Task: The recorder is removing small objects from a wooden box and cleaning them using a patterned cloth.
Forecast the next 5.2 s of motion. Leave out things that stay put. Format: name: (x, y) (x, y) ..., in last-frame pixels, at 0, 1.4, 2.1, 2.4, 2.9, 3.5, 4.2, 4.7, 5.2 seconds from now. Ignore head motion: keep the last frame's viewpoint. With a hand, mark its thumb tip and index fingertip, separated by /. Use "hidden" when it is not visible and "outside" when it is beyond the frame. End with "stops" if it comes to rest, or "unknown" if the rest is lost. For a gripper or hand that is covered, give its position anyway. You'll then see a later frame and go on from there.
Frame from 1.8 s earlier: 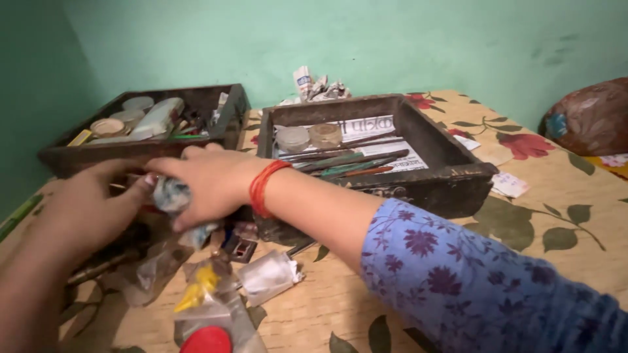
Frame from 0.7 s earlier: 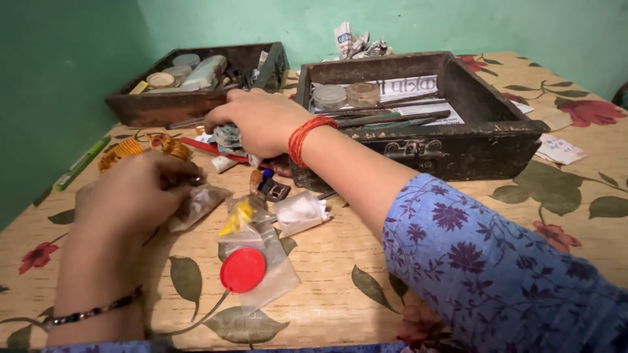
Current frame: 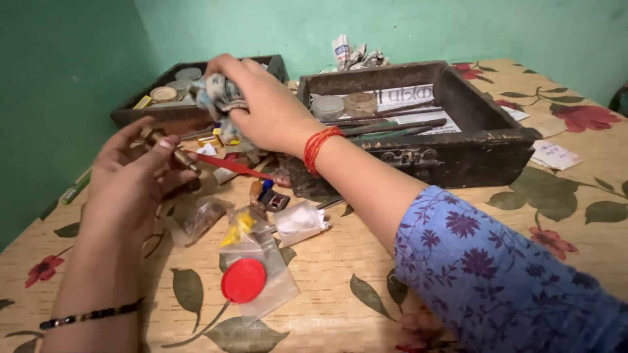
blue and white patterned cloth: (220, 98) (243, 111) (248, 96) (239, 147) (235, 122) (245, 120) (246, 107) (239, 117) (237, 109)
brass metal tool: (174, 152) (217, 126) (204, 118) (192, 110) hidden hidden (194, 103) (194, 105) (197, 111)
left hand: (164, 140)/(153, 120) (207, 113)/(213, 121) (193, 106)/(196, 80) (165, 102)/(158, 93) (210, 107)/(187, 95) (197, 107)/(179, 106) (205, 105)/(178, 105) (202, 111)/(179, 108) (204, 117)/(184, 111)
right hand: (236, 108)/(210, 76) (233, 95)/(227, 73) (238, 67)/(232, 74) (214, 149)/(229, 134) (221, 125)/(224, 91) (232, 108)/(237, 87) (235, 83)/(239, 70) (218, 115)/(221, 76) (227, 81)/(232, 62)

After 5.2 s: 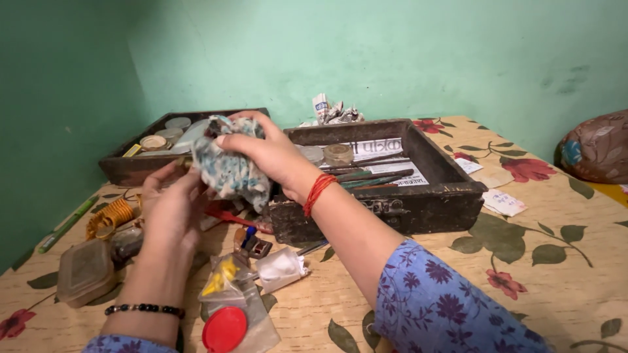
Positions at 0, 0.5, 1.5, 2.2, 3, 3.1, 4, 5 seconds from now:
blue and white patterned cloth: (229, 165) (233, 174) (250, 160) (244, 172) (250, 178) (253, 173) (246, 164) (254, 155)
brass metal tool: (188, 165) hidden hidden (219, 178) (216, 177) (219, 170) (203, 152) (230, 163)
left hand: (195, 169)/(174, 162) (201, 167)/(188, 157) (238, 171)/(246, 143) (230, 177)/(216, 143) (229, 170)/(210, 150) (228, 166)/(213, 150) (203, 157)/(194, 143) (225, 162)/(235, 152)
right hand: (222, 141)/(226, 121) (224, 163)/(226, 135) (237, 130)/(254, 107) (225, 155)/(222, 138) (226, 159)/(226, 144) (237, 159)/(230, 141) (246, 147)/(243, 128) (246, 133)/(261, 113)

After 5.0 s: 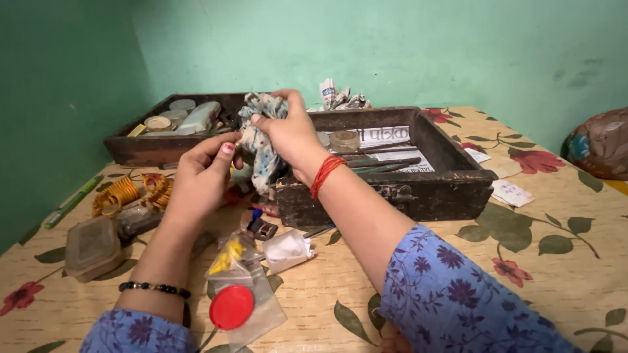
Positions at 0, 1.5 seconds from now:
brass metal tool: (235, 147) (212, 144)
left hand: (231, 146)/(241, 137) (201, 139)/(214, 146)
right hand: (253, 117)/(268, 97) (242, 129)/(235, 108)

